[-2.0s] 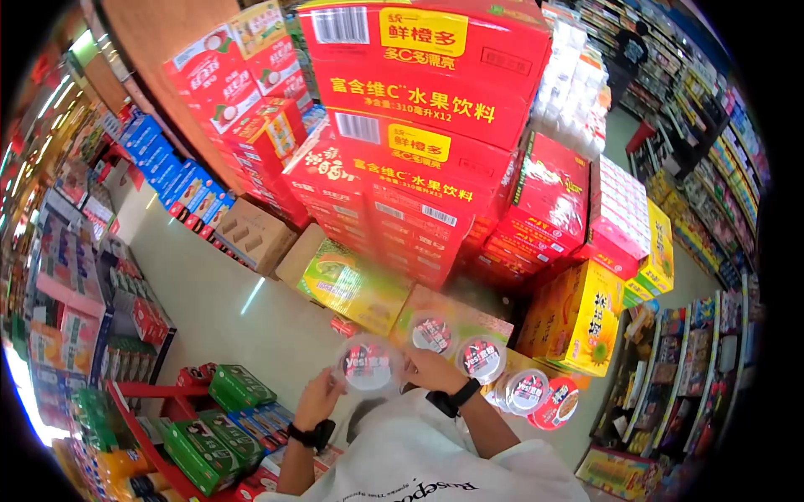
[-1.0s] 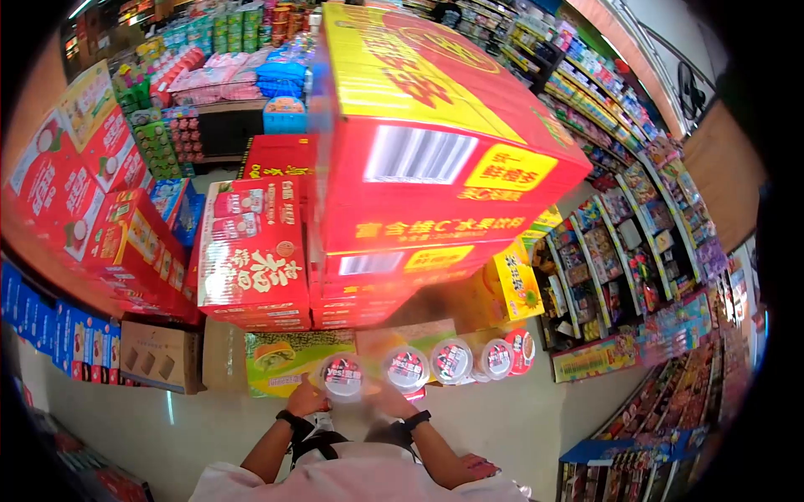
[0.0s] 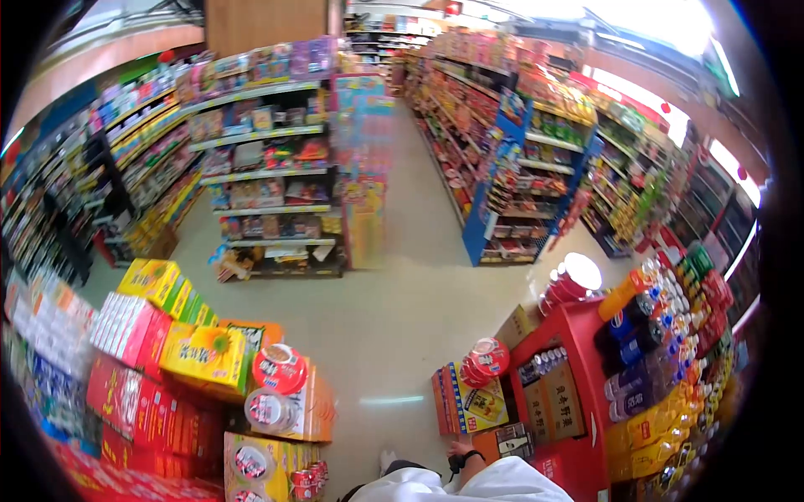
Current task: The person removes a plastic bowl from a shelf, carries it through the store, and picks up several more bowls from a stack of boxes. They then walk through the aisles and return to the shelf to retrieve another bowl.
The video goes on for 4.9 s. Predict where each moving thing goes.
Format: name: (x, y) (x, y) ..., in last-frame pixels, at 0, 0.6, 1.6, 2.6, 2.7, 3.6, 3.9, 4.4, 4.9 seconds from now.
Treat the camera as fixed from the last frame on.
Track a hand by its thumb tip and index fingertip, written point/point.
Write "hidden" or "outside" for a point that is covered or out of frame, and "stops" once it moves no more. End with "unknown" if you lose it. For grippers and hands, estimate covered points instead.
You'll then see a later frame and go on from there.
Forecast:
left hand: (324, 477)/(328, 481) (358, 395)/(360, 398) (407, 257)/(408, 260) (416, 191)/(413, 196) (417, 185)/(414, 190) (427, 158)/(424, 165) (423, 159)/(422, 165) (413, 141)/(410, 146) (424, 125)/(423, 130)
right hand: (444, 448)/(443, 448) (462, 420)/(460, 425) (455, 297)/(455, 303) (459, 217)/(459, 224) (459, 205)/(459, 211) (458, 173)/(457, 176) (457, 168)/(457, 171) (460, 163)/(459, 168) (444, 147)/(443, 151)

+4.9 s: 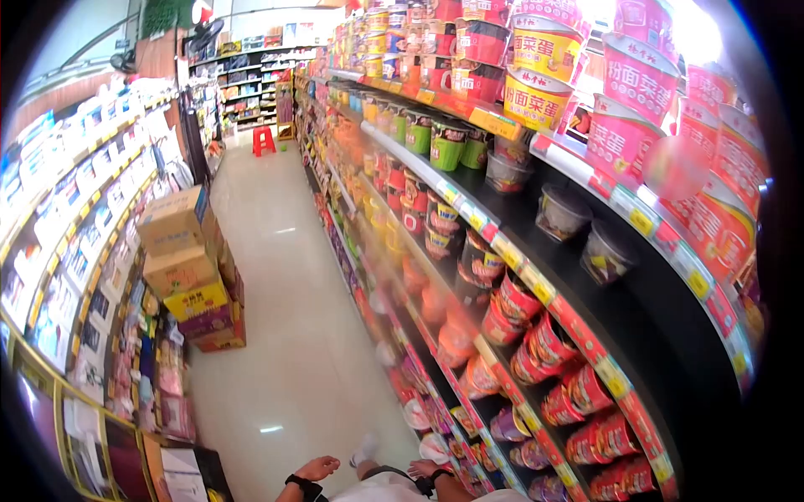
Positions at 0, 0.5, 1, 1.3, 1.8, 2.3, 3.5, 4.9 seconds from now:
clear plastic noodle bowl: (513, 149) (513, 149) (502, 155) (496, 159) (488, 164) (479, 169) outside hidden
left hand: (340, 463)/(339, 462) (368, 319)/(371, 321) (471, 161)/(475, 153) (484, 148)/(486, 137) (485, 145)/(489, 140) (450, 172)/(454, 152) (377, 495)/outside unknown
right hand: (409, 461)/(408, 465) (402, 355)/(403, 350) (460, 233)/(468, 217) (481, 150)/(506, 149) (496, 144)/(515, 143) (455, 168)/(497, 163) outside unknown

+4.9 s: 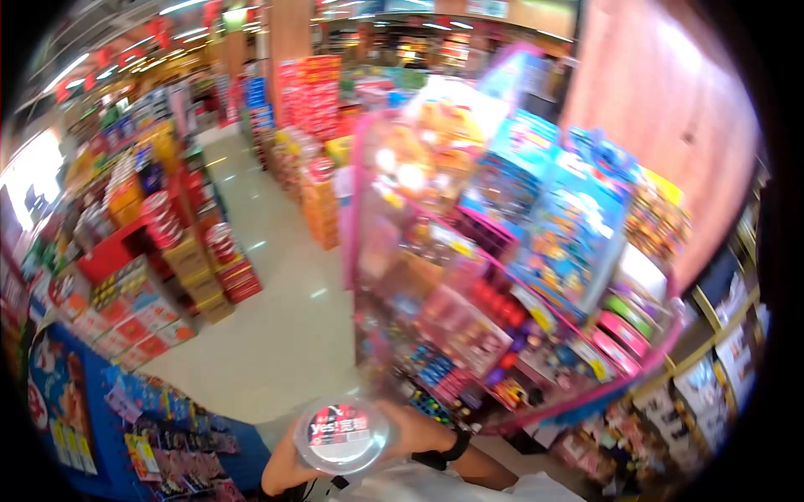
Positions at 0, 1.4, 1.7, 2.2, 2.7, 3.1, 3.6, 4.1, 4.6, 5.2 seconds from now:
clear plastic noodle bowl: (342, 435) (270, 201) (255, 173) (259, 156) (267, 137) (257, 130) (263, 118) (275, 114) (284, 110) (286, 124)
left hand: (341, 475)/(317, 414) (258, 199)/(260, 187) (242, 171)/(246, 165) (248, 151)/(253, 146) (261, 133)/(259, 127) (249, 127)/(248, 126) (255, 111)/(256, 108) (269, 109)/(271, 111) (277, 108)/(280, 109) (280, 121)/(285, 121)
right hand: (373, 460)/(368, 410) (268, 198)/(282, 188) (255, 169)/(264, 159) (262, 151)/(269, 148) (274, 134)/(276, 133) (262, 122)/(264, 123) (267, 114)/(270, 118) (279, 109)/(281, 110) (287, 105)/(289, 105) (278, 122)/(281, 125)

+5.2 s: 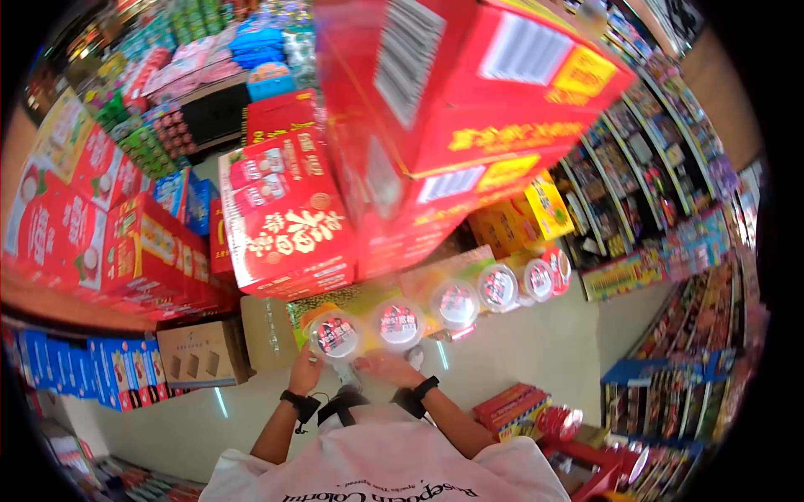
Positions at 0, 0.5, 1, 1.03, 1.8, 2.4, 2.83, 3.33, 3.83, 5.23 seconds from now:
left hand: (324, 360)/(311, 340) (404, 351)/(403, 351) (462, 383)/(455, 383) (464, 380)/(457, 382) (533, 357)/(527, 359) (606, 317)/(601, 318) (616, 312)/(612, 314) (649, 326)/(645, 328) unknown
right hand: (365, 369)/(362, 358) (465, 366)/(464, 362) (500, 439)/(493, 441) (500, 441)/(493, 442) (537, 427)/(531, 428) (581, 404)/(579, 403) (613, 387)/(610, 386) (636, 377)/(631, 380) unknown

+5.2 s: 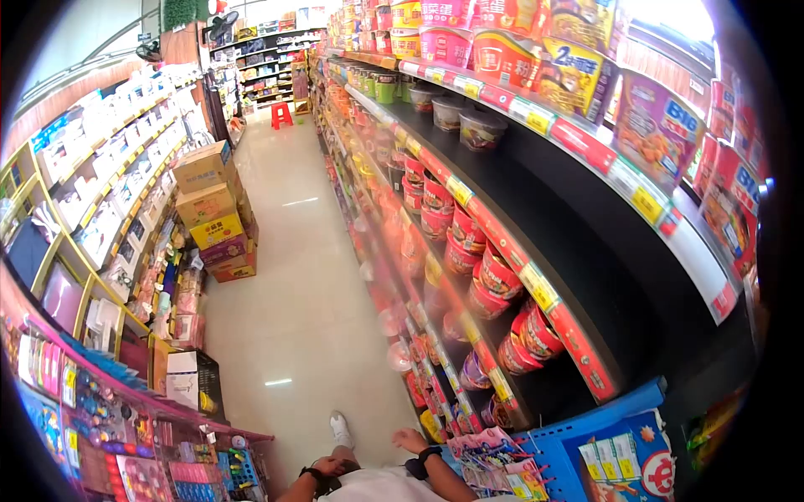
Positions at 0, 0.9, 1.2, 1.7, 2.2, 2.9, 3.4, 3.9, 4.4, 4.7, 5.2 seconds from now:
clear plastic noodle bowl: (423, 99) (423, 99) (423, 99) (423, 99) (423, 99) (419, 102) (397, 97) (367, 123) (332, 207) (317, 237) (272, 301)
left hand: (342, 459)/(344, 462) (287, 384)/(290, 389) (286, 349)/(288, 355) (306, 252)/(308, 258) (359, 118)/(361, 117) (376, 105)/(381, 93) (378, 106)/(381, 91) (355, 130)/(372, 107) (315, 185)/(353, 194) (299, 206)/(331, 222) (272, 266)/(291, 302)
right hand: (392, 435)/(391, 436) (367, 315)/(367, 313) (355, 270)/(355, 269) (362, 161)/(361, 160) (372, 108)/(381, 103) (414, 95)/(417, 91) (381, 98)/(383, 86) (346, 119)/(358, 105) (308, 203)/(334, 220) (288, 224)/(307, 254) (245, 272)/(248, 315)

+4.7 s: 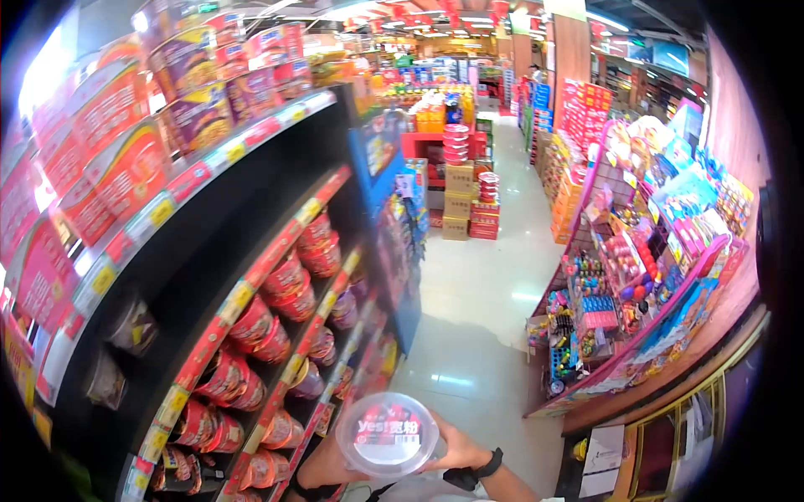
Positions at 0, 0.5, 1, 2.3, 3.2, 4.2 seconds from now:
clear plastic noodle bowl: (387, 434) (480, 398) (491, 305) (492, 183) (530, 156) (540, 136)
left hand: (384, 478)/(363, 405) (466, 427)/(458, 383) (475, 320)/(471, 290) (482, 173)/(478, 171) (520, 147)/(520, 147) (534, 129)/(535, 127)
right hand: (416, 472)/(414, 408) (505, 420)/(512, 374) (521, 309)/(525, 288) (503, 183)/(506, 176) (533, 153)/(542, 152) (544, 135)/(548, 136)

